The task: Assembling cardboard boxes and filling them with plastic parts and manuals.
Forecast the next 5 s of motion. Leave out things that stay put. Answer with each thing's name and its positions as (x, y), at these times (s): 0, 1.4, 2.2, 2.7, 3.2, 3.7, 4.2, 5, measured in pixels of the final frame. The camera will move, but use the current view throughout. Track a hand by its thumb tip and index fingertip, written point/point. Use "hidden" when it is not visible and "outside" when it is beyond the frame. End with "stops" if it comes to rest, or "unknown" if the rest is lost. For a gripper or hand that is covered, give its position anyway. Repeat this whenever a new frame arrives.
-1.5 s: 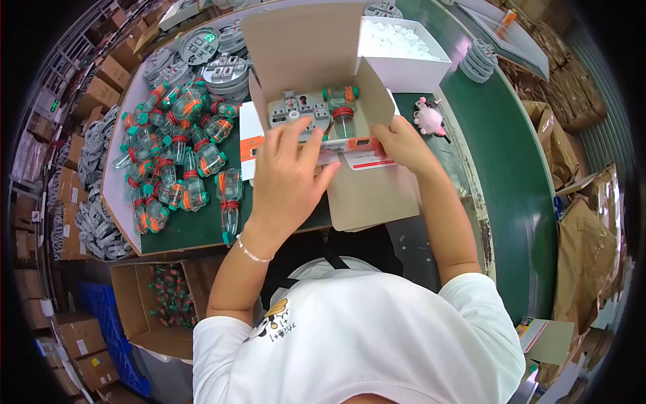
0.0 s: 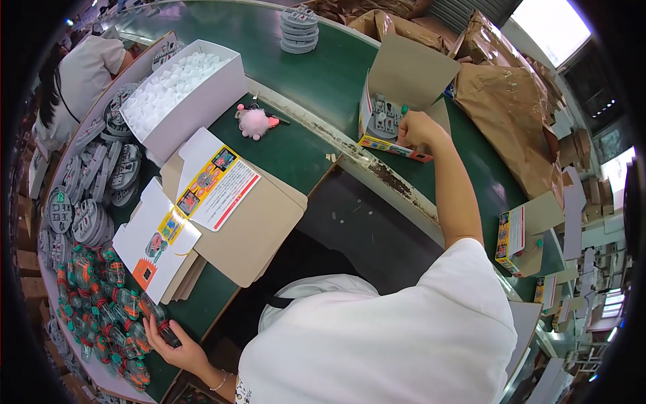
printed cardboard toy box: (404, 111) (445, 135) (445, 135) (445, 135) (445, 135) (445, 135) (468, 155) (469, 276)
stack of grey plastic discs: (299, 30) (316, 29) (326, 22) (58, 184) (56, 225) (51, 245) stops
printed cardboard toy box: (197, 207) (197, 207) (197, 207) (197, 207) (197, 207) (197, 207) (197, 207) (171, 226)
right hand: (401, 143)/(404, 139) (293, 48)/(334, 19) (309, 36)/(349, 14) (91, 183)/(52, 162) (89, 217)/(57, 211) (456, 181)/(462, 168) (424, 161)/(435, 160) (164, 200)/(167, 179)

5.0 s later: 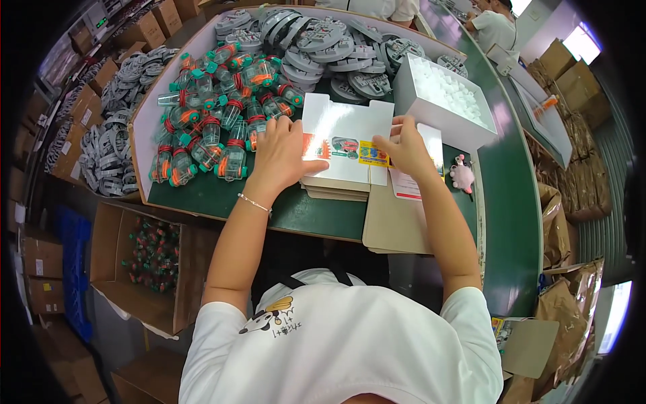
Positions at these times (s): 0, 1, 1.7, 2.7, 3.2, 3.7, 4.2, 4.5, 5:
printed cardboard toy box: (363, 151) (381, 139) (376, 138) (381, 160) (391, 166) (396, 168) (423, 78) (401, 127) (391, 129)
left hand: (313, 163)/(297, 124) (342, 150)/(317, 106) (351, 151)/(345, 110) (363, 197)/(360, 128) (367, 202)/(381, 120) (373, 204)/(393, 119) (408, 179)/(339, 78) (362, 185)/(364, 147) (357, 179)/(352, 172)
right hand: (375, 134)/(389, 127) (427, 167)/(448, 143) (411, 162)/(411, 114) (369, 145)/(385, 126) (381, 136)/(390, 111) (386, 141)/(387, 113) (444, 152)/(463, 113) (388, 177)/(368, 148) (407, 187)/(402, 181)

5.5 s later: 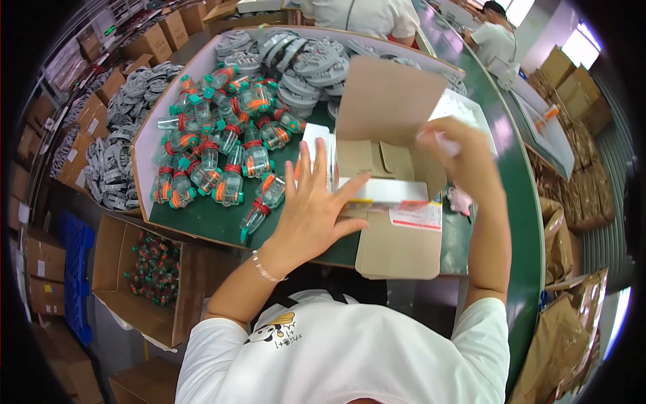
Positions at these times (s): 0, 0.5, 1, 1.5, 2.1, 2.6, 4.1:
printed cardboard toy box: (386, 151) (395, 134) (395, 134) (395, 134) (395, 134) (395, 134) (396, 149)
grey plastic disc base: hidden (294, 48) (302, 32) (375, 172) (369, 187) (361, 169) (369, 157)
small white plastic cap: hidden hidden hidden (375, 171) (378, 173) (363, 161) hidden
clear toy bottle with green and orange trim: (262, 205) (262, 205) (262, 205) (262, 205) (262, 205) (268, 198) (414, 171)
left hand: (356, 202)/(352, 169) (295, 67)/(286, 62) (269, 57)/(269, 49) (324, 170)/(344, 171) (340, 197)/(347, 183) (267, 221)/(258, 199) (389, 213)/(378, 163)
right hand: (426, 143)/(426, 129) (447, 128)/(445, 120) (454, 122)/(455, 117) (392, 181)/(383, 153) (361, 220)/(370, 151) (354, 187)/(362, 148) (411, 175)/(416, 164)

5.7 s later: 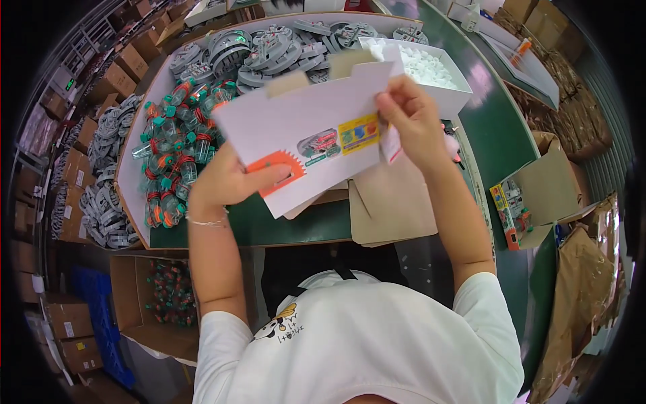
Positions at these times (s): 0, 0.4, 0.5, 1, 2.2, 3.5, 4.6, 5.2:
printed cardboard toy box: (333, 136) (349, 124) (351, 133) (349, 137) (354, 147) (337, 125) (342, 112) (342, 112)
grey plastic disc base: hidden hidden hidden hidden hidden hidden (236, 62) (235, 44)
left hand: (283, 159)/(274, 119) (308, 140)/(274, 101) (307, 149)/(279, 111) (324, 160)/(325, 116) (345, 184)/(333, 122) (326, 191)/(321, 172) (288, 63)/(253, 57) (257, 61)/(214, 42)
right hand: (374, 110)/(375, 111) (430, 144)/(436, 142) (411, 149)/(419, 131) (399, 151)/(401, 102) (361, 133)/(376, 118) (371, 181)/(358, 165) (401, 78)/(400, 70) (416, 44)/(417, 45)

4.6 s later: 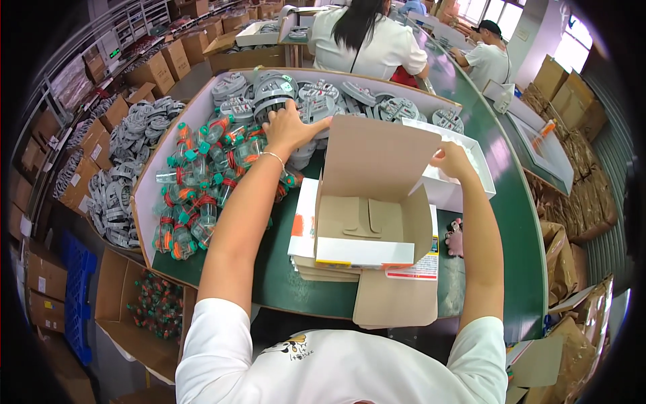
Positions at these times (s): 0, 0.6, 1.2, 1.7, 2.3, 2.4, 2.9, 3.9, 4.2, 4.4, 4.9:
printed cardboard toy box: (368, 202) (368, 202) (368, 202) (368, 202) (368, 202) (368, 202) (368, 202) (513, 268) (509, 371) stops
grey plastic disc base: (277, 109) (284, 103) (337, 238) (362, 229) (343, 212) (350, 214) (350, 214) (507, 246) (506, 292) stops
small white plastic cap: hidden hidden (354, 258) (372, 230) (348, 208) (347, 209) hidden hidden hidden hidden hidden
clear toy bottle with green and orange trim: hidden hidden hidden hidden (257, 206) (254, 203) (363, 183) (507, 291) (504, 335) stops
printed cardboard toy box: (389, 283) (389, 283) (389, 283) (389, 283) (389, 283) (389, 283) (389, 283) (371, 239) (370, 235) (365, 239) (376, 211)
left hand: (327, 126)/(294, 108) (303, 131)/(263, 92) (340, 276)/(337, 208) (295, 228)/(266, 196) (265, 192)/(248, 183) (263, 194)/(249, 184) (361, 221)/(357, 209) (312, 228)/(293, 209) (307, 222)/(289, 199) (306, 225)/(305, 195) (317, 271)/(313, 202)
right hand: (429, 160)/(431, 152) (453, 134)/(454, 134) (361, 271)/(368, 258) (348, 272)/(362, 195) (338, 235)/(353, 189) (351, 223)/(366, 182) (433, 240)/(440, 223) (515, 290)/(513, 285) (525, 315)/(534, 320) (505, 271)/(510, 264) (436, 245)/(439, 244)

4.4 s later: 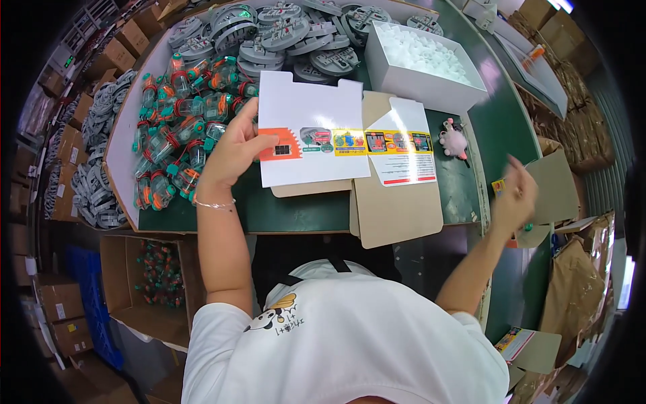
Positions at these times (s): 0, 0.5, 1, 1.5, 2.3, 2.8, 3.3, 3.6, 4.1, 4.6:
printed cardboard toy box: (348, 141) (349, 94) (353, 125) (352, 126) (356, 130) (337, 79) (335, 107) (338, 107) (341, 104) (346, 101)
left hand: (280, 135)/(275, 107) (291, 171)/(274, 94) (305, 141)/(277, 99) (323, 155)/(315, 99) (326, 170)/(330, 101) (338, 161)/(299, 55) (319, 174)/(305, 145) (315, 178)/(307, 168) (318, 176)/(305, 168) (256, 61)/(238, 49)
right hand: (510, 172)/(515, 165) (428, 124)/(431, 123) (399, 146)/(420, 107) (405, 142)/(405, 91) (360, 121)/(375, 104) (437, 82)/(431, 69) (367, 161)/(343, 142) (382, 171)/(375, 164) (381, 167)/(377, 163) (423, 49)/(424, 42)

